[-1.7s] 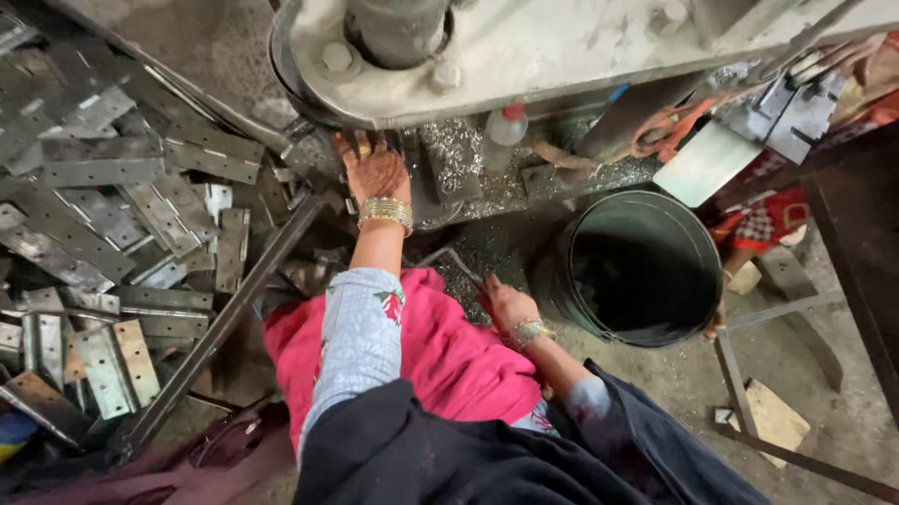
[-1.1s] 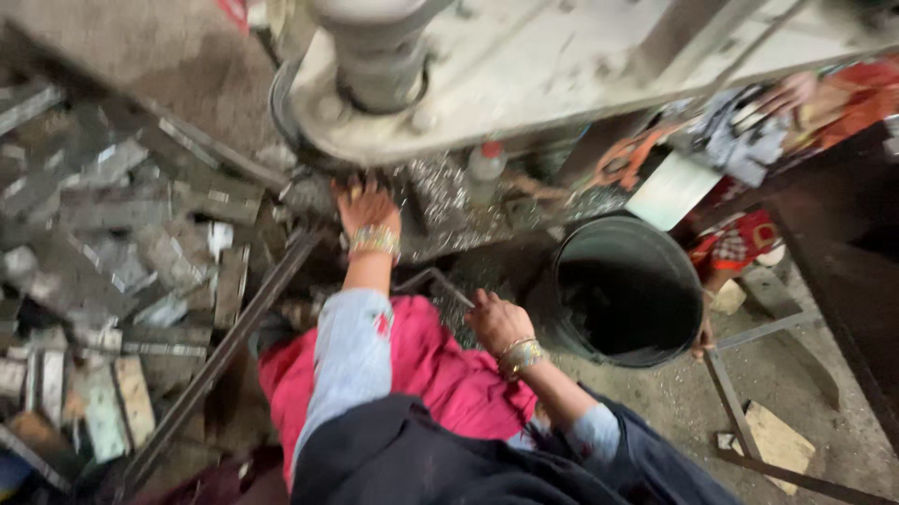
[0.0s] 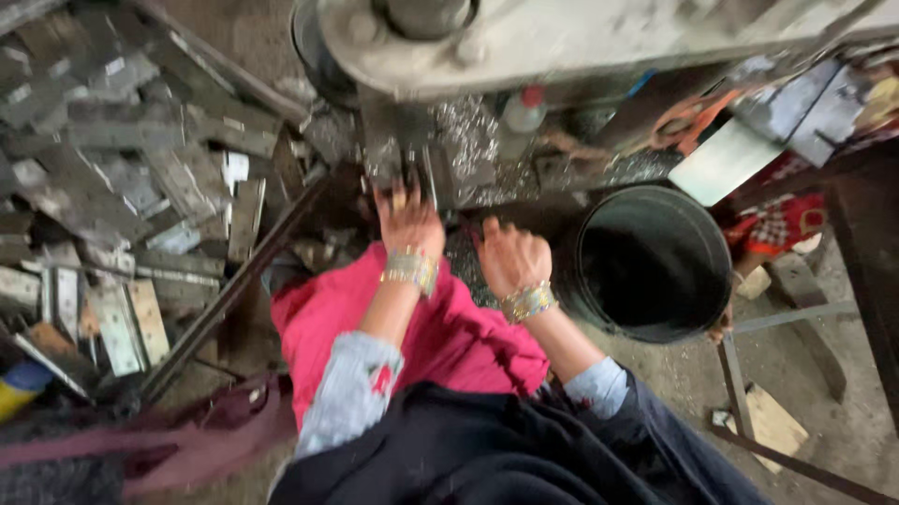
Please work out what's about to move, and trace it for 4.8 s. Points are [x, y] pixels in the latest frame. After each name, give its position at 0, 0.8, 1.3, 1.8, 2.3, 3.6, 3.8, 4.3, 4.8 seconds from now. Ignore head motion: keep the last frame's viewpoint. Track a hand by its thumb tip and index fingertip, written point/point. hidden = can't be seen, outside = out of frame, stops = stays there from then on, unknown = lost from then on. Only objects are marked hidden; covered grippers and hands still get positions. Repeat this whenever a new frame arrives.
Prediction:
bent metal lever handle: [471, 229] [477, 269] [479, 275] [480, 269] [477, 272] [448, 228] [445, 234] [455, 233] [459, 242]
steel hinge: [405, 175] [400, 174] [400, 167] [398, 147] [402, 140] [417, 146] stops
steel hinge: [138, 129] [138, 129] [138, 129] [138, 129] [138, 129] [138, 129] [138, 129] [176, 168] [334, 231]
left hand: [429, 207]/[422, 191] [427, 212]/[419, 206] [426, 201]/[415, 192] [425, 172]/[419, 171] [417, 157]/[408, 150] [288, 154]/[292, 145] [278, 163]/[279, 162] [241, 199]/[233, 181] [309, 235]/[303, 210]
right hand: [477, 239]/[494, 237] [495, 295]/[502, 273] [490, 306]/[499, 284] [491, 294]/[499, 279] [486, 304]/[493, 285] [462, 231]/[482, 226] [460, 233]/[479, 226] [469, 235]/[485, 228] [471, 250]/[488, 243]

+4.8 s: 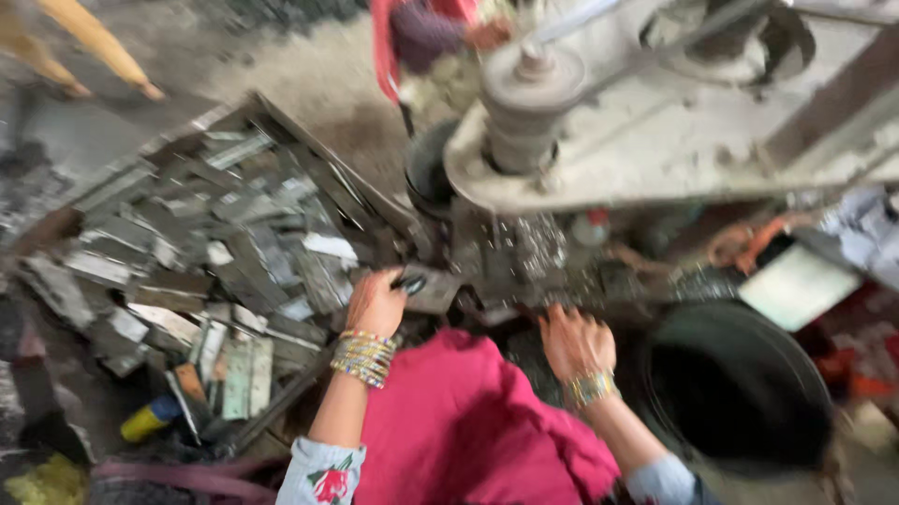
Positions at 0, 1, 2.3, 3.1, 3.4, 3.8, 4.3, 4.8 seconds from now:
bent metal lever handle: [531, 314] [538, 357] [537, 351] [537, 341] [535, 352] [537, 353] [545, 314] [533, 311]
steel hinge: [426, 289] [477, 257] [481, 225] [480, 221] [478, 225] [480, 220] [513, 283] [502, 256]
left hand: [403, 290]/[402, 269] [492, 298]/[486, 285] [494, 236]/[485, 231] [491, 239]/[485, 235] [491, 240]/[486, 233] [491, 241]/[487, 235] [517, 319]/[510, 293] [518, 271]/[510, 267]
right hand: [542, 323]/[558, 318] [551, 388]/[558, 377] [548, 371]/[561, 355] [548, 372]/[560, 360] [547, 371]/[556, 363] [548, 386]/[557, 374] [555, 311]/[569, 309] [541, 311]/[555, 310]

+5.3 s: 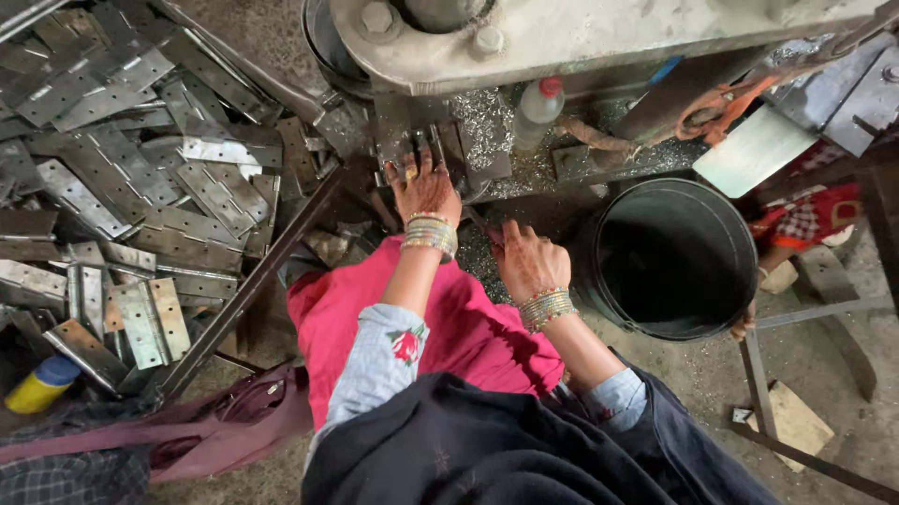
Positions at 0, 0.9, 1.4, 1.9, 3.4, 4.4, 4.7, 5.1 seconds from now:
bent metal lever handle: [482, 224] [493, 253] [496, 255] [498, 250] [476, 211] [471, 206] [470, 212] [499, 217]
steel hinge: [419, 154] [422, 145] [425, 140] [424, 124] [414, 108] [414, 108] [414, 108] hidden
steel hinge: [187, 241] [187, 241] [187, 241] [187, 241] [181, 232] [211, 193] [416, 177] [427, 137]
left hand: [443, 182]/[436, 162] [443, 177]/[432, 169] [443, 184]/[434, 180] [441, 157]/[435, 153] [278, 232]/[259, 212] [228, 204]/[208, 182] [430, 212]/[429, 205] [451, 190]/[447, 168]
right hand: [495, 245]/[511, 229] [508, 277]/[518, 259] [501, 278]/[510, 264] [504, 279]/[517, 268] [490, 199]/[506, 197] [487, 204]/[504, 199] [481, 211]/[497, 203] [509, 241]/[527, 228]

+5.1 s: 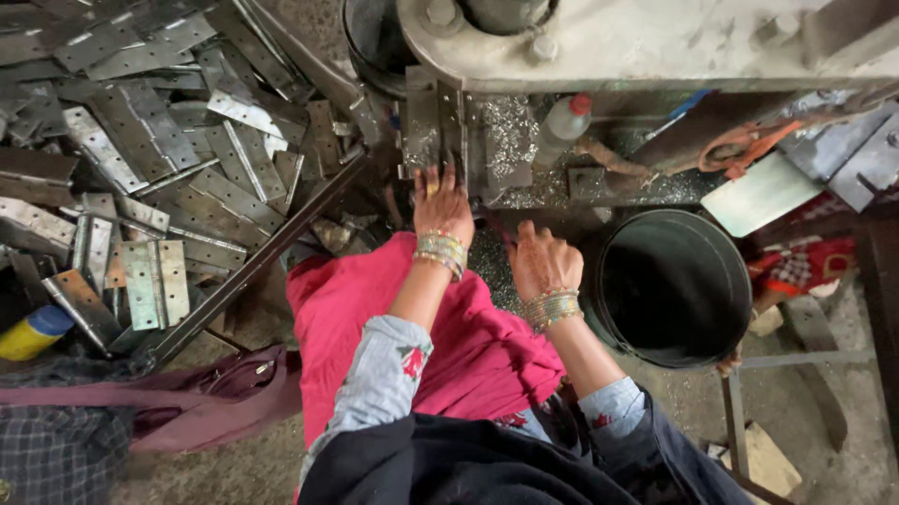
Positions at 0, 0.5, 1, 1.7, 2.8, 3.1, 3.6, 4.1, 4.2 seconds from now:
bent metal lever handle: [501, 233] [492, 246] [491, 251] [495, 255] [493, 266] [494, 234] [490, 236] stops
steel hinge: [447, 147] [434, 141] [435, 132] [434, 111] [430, 120] [452, 175] [452, 152] [435, 177] [432, 165]
left hand: [458, 203]/[456, 182] [455, 181]/[444, 173] [451, 168]/[445, 160] [450, 143]/[443, 137] [444, 143]/[439, 136] [437, 222]/[434, 197] [466, 181]/[465, 162] [444, 210]/[444, 191] [449, 197]/[444, 182]
right hand: [509, 256]/[527, 246] [516, 280]/[524, 268] [508, 294]/[521, 275] [500, 288]/[514, 283] [503, 294]/[516, 283] [500, 245]/[515, 242] [498, 241]/[515, 240] [499, 250]/[517, 246] [500, 262]/[516, 257]

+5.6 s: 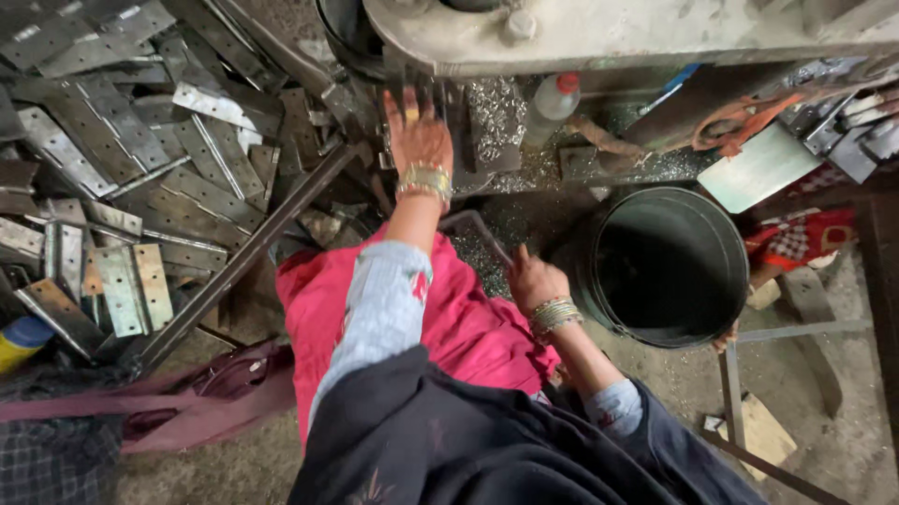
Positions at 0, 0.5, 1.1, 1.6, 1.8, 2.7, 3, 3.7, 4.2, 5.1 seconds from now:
bent metal lever handle: [493, 244] [496, 245] [499, 239] [474, 208] [476, 208] [494, 246] [491, 237] [495, 246] stops
steel hinge: [211, 210] [211, 210] [211, 210] [182, 199] [192, 198] [420, 139] [422, 144] [429, 114] [429, 105] [424, 94]
left hand: [440, 130]/[431, 130] [437, 119]/[427, 115] [396, 158]/[390, 134] [215, 201]/[173, 178] [211, 198]/[196, 185] [448, 189]/[441, 180] [447, 183]/[438, 170] [452, 164]/[442, 159] [452, 141]/[446, 139] [443, 119]/[433, 107]
right hand: [509, 272]/[521, 262] [506, 273]/[519, 250] [512, 260]/[526, 240] [495, 205]/[511, 202] [494, 206]/[511, 202] [507, 270]/[517, 257] [514, 269]/[521, 253] [504, 272]/[516, 260] stops

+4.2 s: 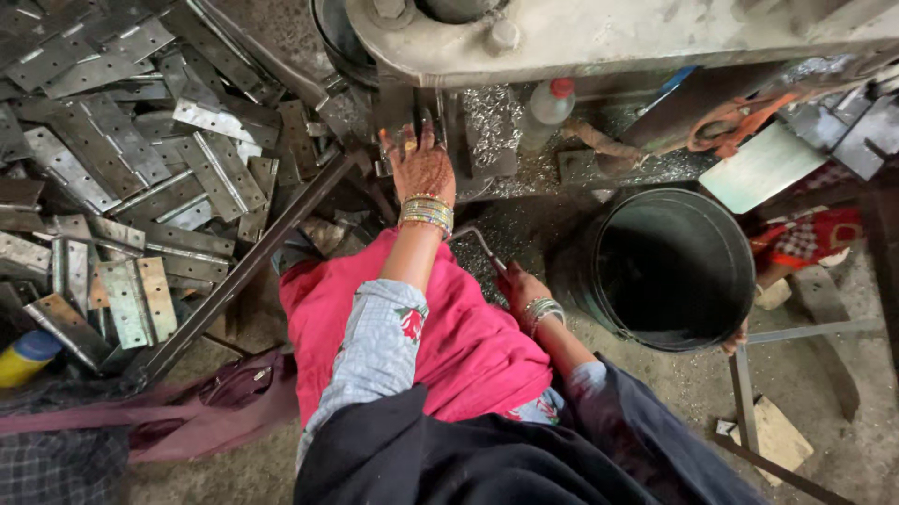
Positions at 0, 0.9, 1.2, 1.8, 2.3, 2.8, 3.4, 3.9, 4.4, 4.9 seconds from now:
bent metal lever handle: [490, 254] [491, 259] [484, 248] [477, 230] [486, 222] [491, 253] [487, 249] [489, 258] [490, 229] [471, 225]
steel hinge: [417, 119] [414, 108] [408, 122] [435, 157] [427, 153] [417, 148] [420, 127] [406, 120] stops
left hand: [440, 153]/[435, 152] [430, 132]/[421, 121] [422, 154]/[416, 133] [449, 166]/[438, 157] [444, 193]/[437, 182] [437, 185]/[431, 171] [440, 160]/[435, 161] [432, 148]/[425, 135] [372, 164]/[362, 147] [255, 196]/[231, 187]
right hand: [493, 275]/[505, 268] [495, 277]/[506, 271] [495, 275]/[507, 260] [482, 228]/[496, 225] [497, 242]/[516, 239] [510, 282]/[522, 267] [500, 278]/[510, 263] [499, 283]/[512, 264] [505, 250]/[515, 232] [490, 225]/[502, 221]

